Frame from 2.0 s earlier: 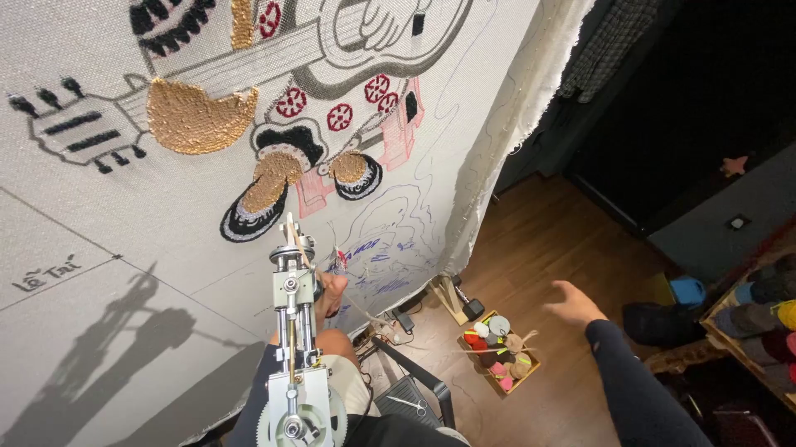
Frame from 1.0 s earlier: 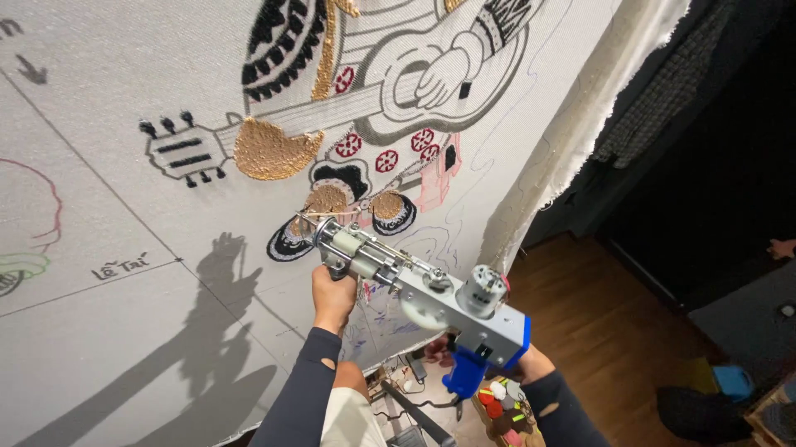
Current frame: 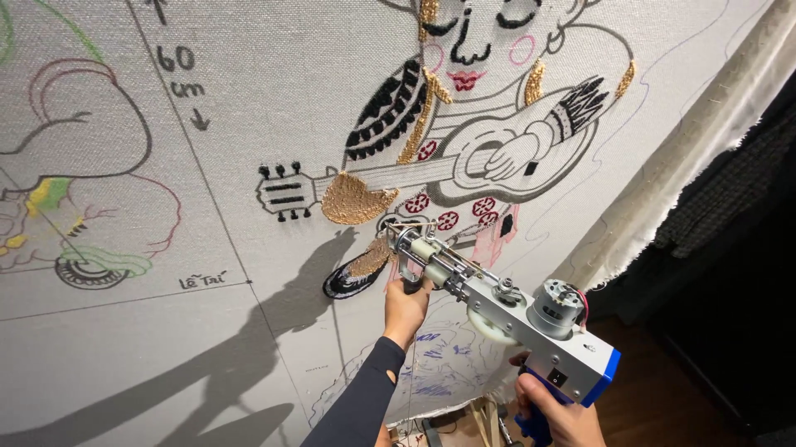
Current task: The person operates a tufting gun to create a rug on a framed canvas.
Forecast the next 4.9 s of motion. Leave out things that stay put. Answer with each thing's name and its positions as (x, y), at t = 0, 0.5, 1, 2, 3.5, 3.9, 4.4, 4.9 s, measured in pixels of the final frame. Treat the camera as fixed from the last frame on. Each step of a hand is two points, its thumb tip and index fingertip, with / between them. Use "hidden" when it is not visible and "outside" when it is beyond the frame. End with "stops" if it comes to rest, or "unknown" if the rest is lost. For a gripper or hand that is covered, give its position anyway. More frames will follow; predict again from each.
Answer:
silver and blue tufting gun: (507, 317) (428, 331) (399, 347) (400, 355) (398, 365) stops
left hand: (428, 280)/(425, 292) (378, 301)/(369, 297) (341, 324)/(342, 327) (348, 320)/(351, 312) (344, 332)/(345, 322) (345, 339)/(346, 326) (339, 343)/(342, 337) (341, 342)/(345, 335)
right hand: (523, 377)/(521, 362) (488, 255)/(471, 253) (376, 208)/(379, 205) (379, 202)/(386, 204) (387, 208)/(382, 205) (371, 193)/(377, 191) (379, 199)/(387, 203) (395, 207)/(392, 207)

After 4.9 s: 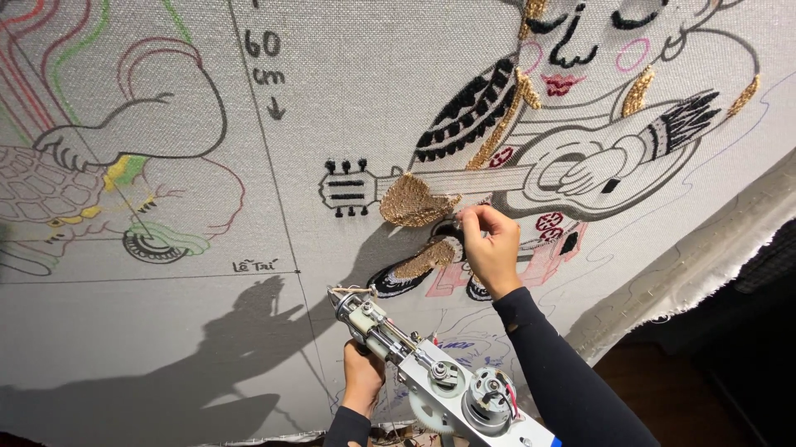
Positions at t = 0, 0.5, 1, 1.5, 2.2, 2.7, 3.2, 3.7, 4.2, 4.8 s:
silver and blue tufting gun: (438, 377) (464, 356) (557, 344) (559, 327) (549, 314) (519, 297) (508, 290) (512, 283) (539, 306) (572, 331)
left hand: (385, 340)/(388, 333) (399, 320)/(402, 323) (471, 286)/(466, 293) (482, 271)/(475, 283) (483, 262)/(475, 277) (468, 248)/(468, 256) (464, 251)/(459, 246) (468, 243)/(465, 243) (474, 262)/(469, 256) (500, 285)/(491, 280)
right hand: (468, 213)/(463, 213) (533, 368)/(510, 370) (567, 422)/(571, 398) (555, 397)/(556, 379) (547, 383)/(548, 366) (509, 362)/(517, 347) (496, 347)/(502, 346) (499, 343)/(506, 341) (525, 375)/(534, 357) (564, 405)/(558, 384)

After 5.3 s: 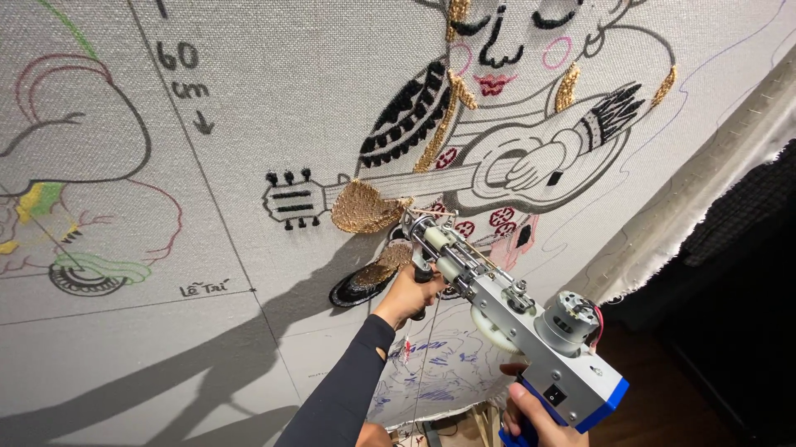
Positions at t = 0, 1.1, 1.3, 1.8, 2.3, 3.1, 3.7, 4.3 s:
silver and blue tufting gun: (512, 313) (522, 312) (515, 309) (511, 306) (480, 291) (472, 277) (509, 300) (555, 323)
left hand: (446, 284)/(446, 282) (451, 285)/(453, 282) (448, 283)/(452, 278) (448, 280)/(450, 278) (428, 258)/(422, 262) (425, 241)/(419, 247) (442, 271)/(440, 269) (454, 278)/(453, 257)
right hand: (513, 389)/(509, 368) (527, 386)/(525, 371) (519, 387)/(519, 366) (514, 380)/(516, 364) (472, 358)/(478, 346) (457, 342)/(464, 339) (505, 374)/(502, 353) (554, 404)/(541, 379)

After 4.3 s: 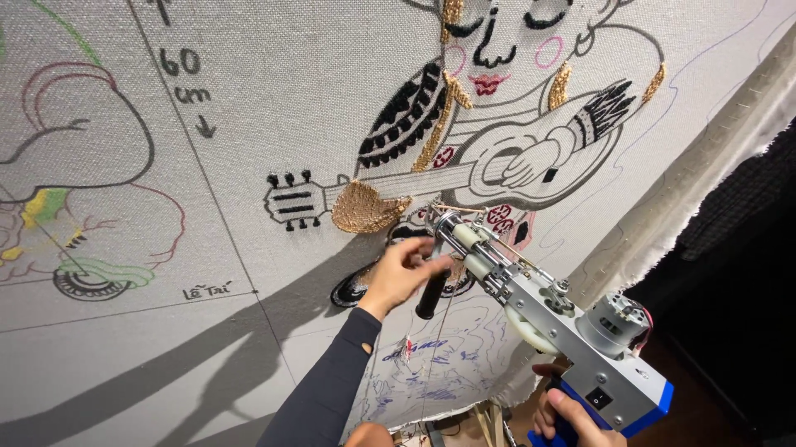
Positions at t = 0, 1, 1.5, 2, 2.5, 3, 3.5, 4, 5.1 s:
silver and blue tufting gun: (551, 314) (531, 315) (515, 305) (507, 299) (471, 286) (469, 278) (473, 272) (532, 307) (539, 316)
left hand: (451, 273)/(450, 253) (427, 258)/(420, 253) (457, 290)/(443, 284) (456, 284)/(448, 278) (435, 262)/(422, 268) (426, 254)/(417, 258) (428, 248)/(417, 248) (452, 271)/(450, 273) (427, 267)/(428, 263)
right hand: (552, 393)/(540, 370) (537, 394)/(529, 372) (526, 379)/(520, 361) (513, 372)/(509, 354) (468, 352)/(472, 337) (461, 340)/(465, 335) (466, 338)/(468, 332) (533, 387)/(522, 361) (546, 397)/(536, 372)

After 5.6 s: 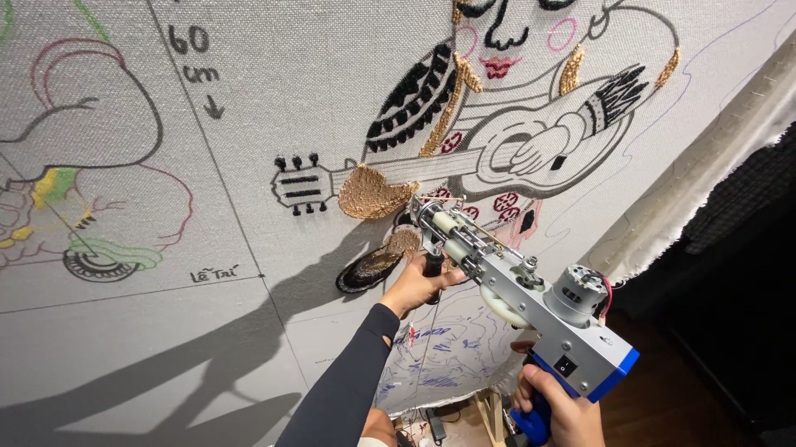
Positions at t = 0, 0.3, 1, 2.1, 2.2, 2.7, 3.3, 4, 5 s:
silver and blue tufting gun: (520, 292) (519, 290) (514, 285) (468, 276) (464, 278) (464, 273) (468, 269) (478, 272) (574, 311)
left hand: (461, 278)/(449, 272) (454, 269)/(445, 271) (457, 266)/(446, 266) (429, 247)/(427, 251) (427, 248)/(428, 251) (424, 245)/(420, 248) (425, 239)/(420, 240) (433, 242)/(426, 240) (434, 229)/(419, 214)
right hand: (528, 370)/(520, 347) (527, 367)/(520, 346) (518, 357)/(509, 340) (465, 342)/(473, 331) (461, 345)/(473, 333) (459, 339)/(465, 328) (458, 332)/(460, 326) (468, 339)/(470, 328) (566, 398)/(552, 361)

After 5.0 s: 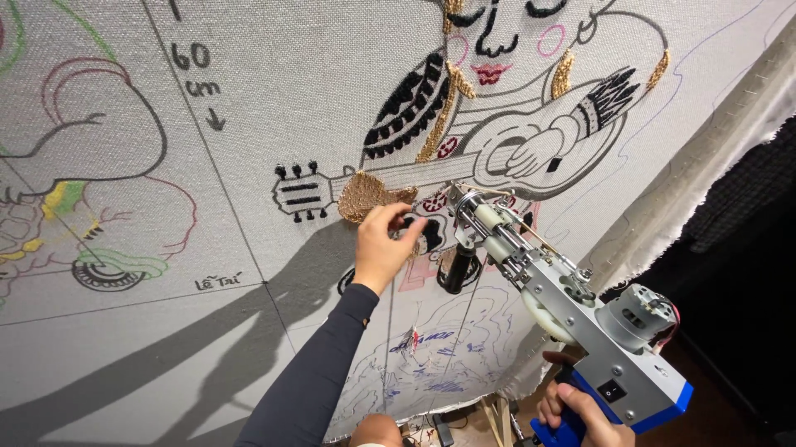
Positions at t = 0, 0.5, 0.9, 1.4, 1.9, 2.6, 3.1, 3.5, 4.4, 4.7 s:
silver and blue tufting gun: (570, 307) (569, 307) (567, 305) (567, 307) (575, 311) (545, 306) (518, 288) stops
left hand: (430, 228)/(415, 214) (406, 205)/(395, 196) (408, 193)/(401, 184) (407, 179)/(403, 182) (406, 172)/(397, 176) (439, 244)/(432, 239) (458, 270)/(450, 266) (454, 266)/(443, 272) stops
right hand: (563, 392)/(549, 357) (564, 393)/(551, 360) (567, 393)/(553, 359) (567, 393)/(555, 363) (574, 395)/(561, 369) (549, 392)/(535, 363) (525, 367)/(520, 360) (519, 363)/(510, 343) (524, 364)/(510, 347) (521, 359)/(509, 340)

